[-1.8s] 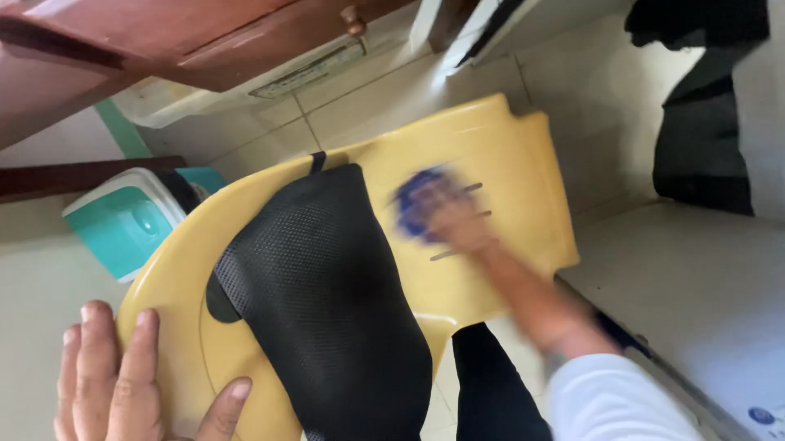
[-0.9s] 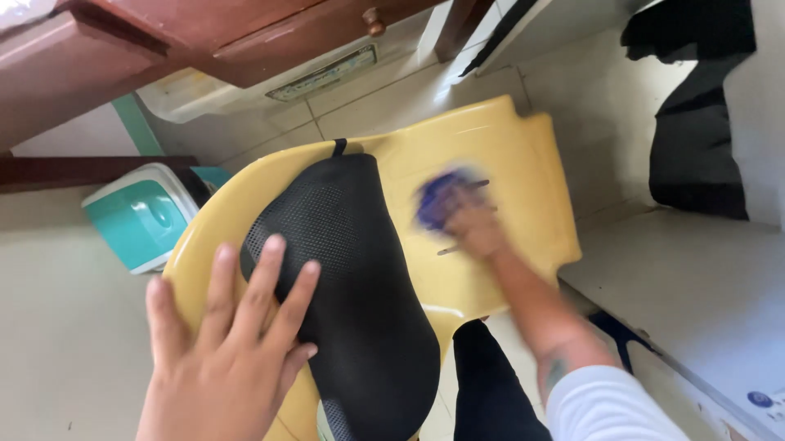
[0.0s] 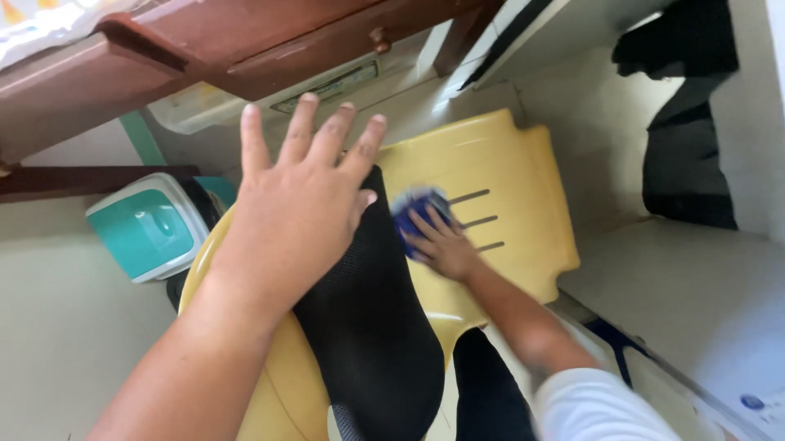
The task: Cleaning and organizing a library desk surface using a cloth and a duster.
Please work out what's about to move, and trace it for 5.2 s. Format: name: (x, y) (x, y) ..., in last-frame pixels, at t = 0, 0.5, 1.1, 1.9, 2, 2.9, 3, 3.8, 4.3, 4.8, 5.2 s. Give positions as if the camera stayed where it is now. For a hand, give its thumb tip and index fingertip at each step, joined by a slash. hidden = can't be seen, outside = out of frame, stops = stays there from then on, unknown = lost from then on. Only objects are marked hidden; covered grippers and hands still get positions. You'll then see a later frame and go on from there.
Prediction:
blue and grey cleaning cloth: (421, 218) (425, 197) (574, 269) outside outside hidden hidden hidden hidden outside outside
black U-shaped seat cushion: hidden hidden outside hidden hidden hidden hidden hidden (410, 231) (564, 308) (387, 411)
left hand: (369, 194)/(376, 116) (363, 197)/(357, 120) (531, 254)/(520, 157) unknown
right hand: (424, 251)/(412, 229) (438, 233)/(432, 204) (566, 295)/(578, 267) outside/(663, 437) outside unknown

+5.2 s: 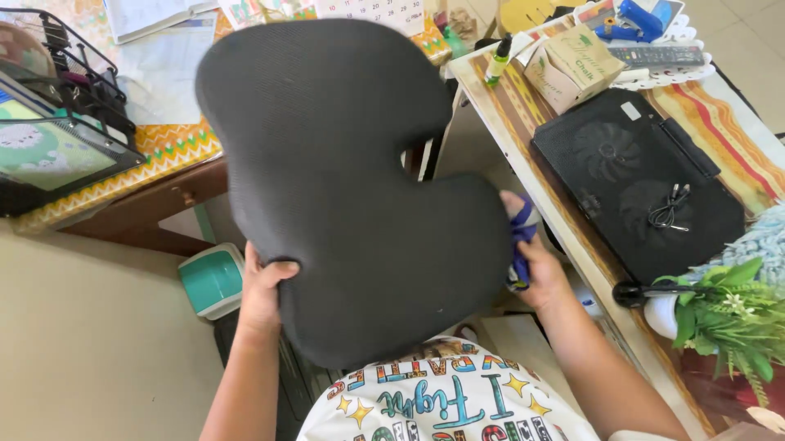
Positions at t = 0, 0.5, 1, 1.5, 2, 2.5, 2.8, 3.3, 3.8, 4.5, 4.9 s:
blue and grey cleaning cloth: (521, 243) (494, 312) (518, 307) (509, 284) (442, 236) (446, 257) (482, 223) (467, 213) (489, 236) hidden hidden
black U-shaped seat cushion: (356, 196) (408, 230) (434, 238) (441, 225) (433, 225) (439, 226) (439, 226) (434, 222) (462, 240) (451, 219) (439, 227)
yellow plastic chair with black lumbar pad: (348, 255) (348, 255) (348, 255) (348, 255) (348, 255) (348, 244) (344, 233) (345, 222) (369, 235) (370, 230) (368, 237)
left hand: (289, 268)/(274, 225) (402, 264)/(379, 231) (415, 258)/(397, 247) (403, 263)/(373, 252) (301, 275)/(251, 246) (284, 259)/(280, 255) (286, 243)/(280, 235) (296, 229)/(293, 223) (325, 241)/(318, 236) (322, 248)/(311, 243) (318, 253)/(309, 249)
right hand: (521, 239)/(513, 207) (493, 306)/(488, 294) (518, 301)/(523, 295) (505, 298)/(516, 282) (445, 245)/(435, 229) (457, 278)/(433, 273) (476, 240)/(476, 226) (439, 225)/(462, 216) (477, 251)/(490, 231) (456, 216)/(486, 204) (442, 231)/(462, 219)

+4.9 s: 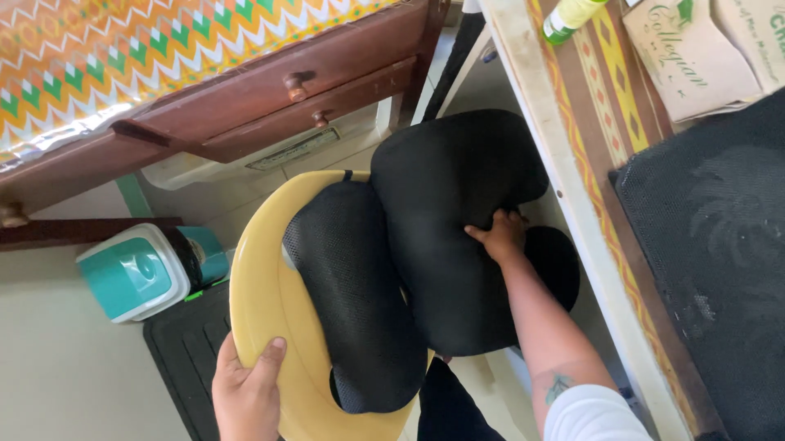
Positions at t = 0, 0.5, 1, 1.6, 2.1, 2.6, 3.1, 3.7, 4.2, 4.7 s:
blue and grey cleaning cloth: hidden (506, 228) (505, 379) outside (481, 438) outside outside outside outside outside
left hand: (279, 338)/(266, 317) (272, 372)/(187, 343) (429, 338)/(428, 341) outside outside/(392, 418) outside/(333, 437) outside outside outside outside
right hand: (466, 231)/(495, 215) (493, 243)/(513, 233) (541, 392)/(534, 345) (555, 428)/(552, 396) (498, 440)/(495, 399) outside outside outside outside outside

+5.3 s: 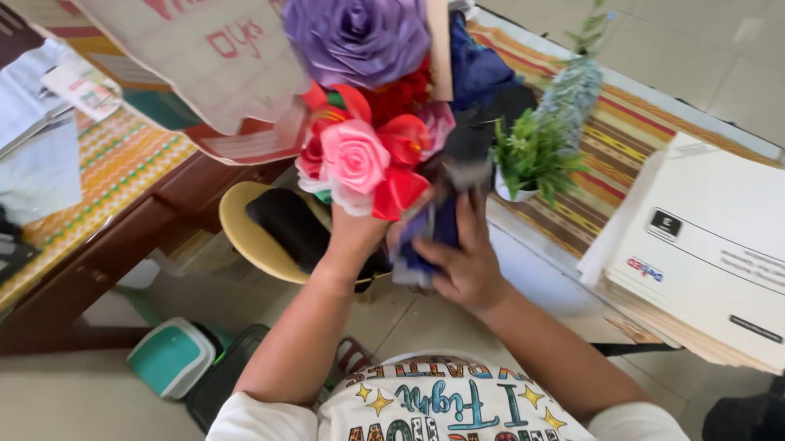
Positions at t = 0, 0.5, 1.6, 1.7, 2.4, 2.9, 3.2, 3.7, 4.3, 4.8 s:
blue and grey cleaning cloth: (439, 220) (362, 227) hidden hidden hidden (373, 276) (422, 163) (395, 151) (345, 126) (237, 69)
red vase of artificial roses with paper signs: (374, 135) (286, 156) (320, 158) (297, 166) (306, 197) (278, 194) (263, 176) (269, 190) (285, 207) (312, 244)
left hand: (420, 196)/(384, 152) (313, 216)/(286, 171) (319, 238)/(259, 162) (285, 224)/(252, 169) (306, 225)/(279, 191) (250, 201)/(271, 166) (207, 174)/(265, 161) (240, 208)/(256, 186) (283, 225)/(261, 192) (311, 279)/(296, 244)
right hand: (426, 260)/(414, 239) (348, 258)/(343, 225) (342, 208)/(356, 172) (341, 202)/(353, 172) (345, 213)/(338, 216) (380, 242)/(360, 252) (415, 172)/(429, 140) (410, 187)/(393, 160) (355, 160)/(325, 134) (291, 106)/(231, 69)

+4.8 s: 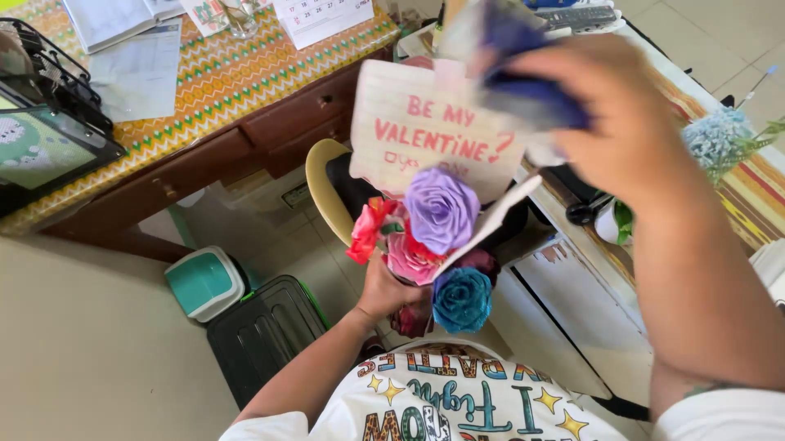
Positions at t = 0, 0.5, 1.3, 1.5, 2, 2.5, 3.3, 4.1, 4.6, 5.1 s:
blue and grey cleaning cloth: (515, 71) (418, 150) (390, 188) (416, 162) (501, 74) (466, 8) (310, 124) outside (81, 102) (17, 123)
red vase of artificial roses with paper signs: (429, 245) (429, 251) (441, 249) (423, 251) (363, 253) (282, 294) (233, 325) (191, 213) (239, 205) (204, 210)
left hand: (432, 285)/(423, 244) (433, 291)/(420, 249) (434, 294)/(420, 245) (420, 292)/(394, 242) (341, 233)/(374, 225) (298, 260)/(319, 235) (210, 268)/(248, 241) (248, 239)/(202, 234) (273, 242)/(217, 231) (249, 235)/(188, 234)
right hand: (547, 125)/(518, 72) (438, 163)/(418, 138) (416, 170)/(390, 174) (505, 123)/(473, 116) (488, 60)/(479, 38) (506, 27)/outside (349, 147)/(321, 153) outside (72, 95)/(58, 95) (86, 138)/(15, 127)

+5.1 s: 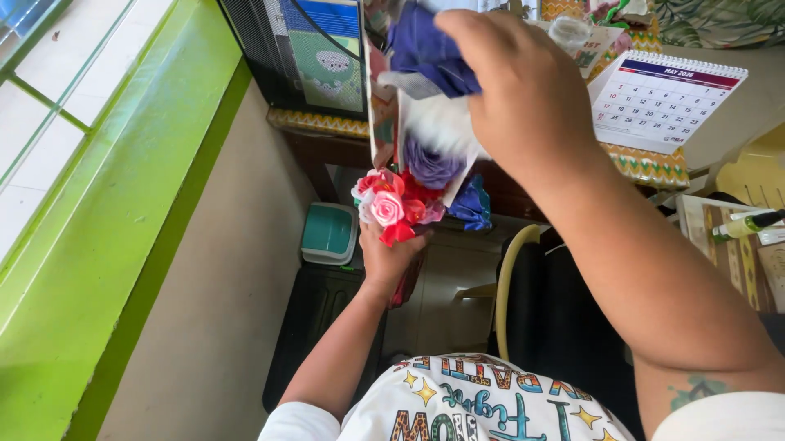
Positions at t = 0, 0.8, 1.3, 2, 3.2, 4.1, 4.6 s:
blue and grey cleaning cloth: (432, 80) (431, 142) (424, 262) (512, 294) (547, 175) (541, 98) (541, 98)
red vase of artificial roses with paper signs: (415, 190) (391, 207) (402, 179) (403, 129) (506, 2) outside (524, 2)
left hand: (429, 233)/(388, 198) (426, 220)/(393, 195) (384, 220)/(378, 199) (437, 177)/(408, 154) (520, 41)/(501, 18) (518, 36)/(503, 9) (520, 43)/(512, 12)
right hand: (457, 117)/(428, 82) (452, 210)/(426, 178) (436, 265)/(416, 265) (514, 295)/(513, 279) (550, 194)/(554, 184) (500, 186)/(530, 152) (535, 241)/(535, 220)

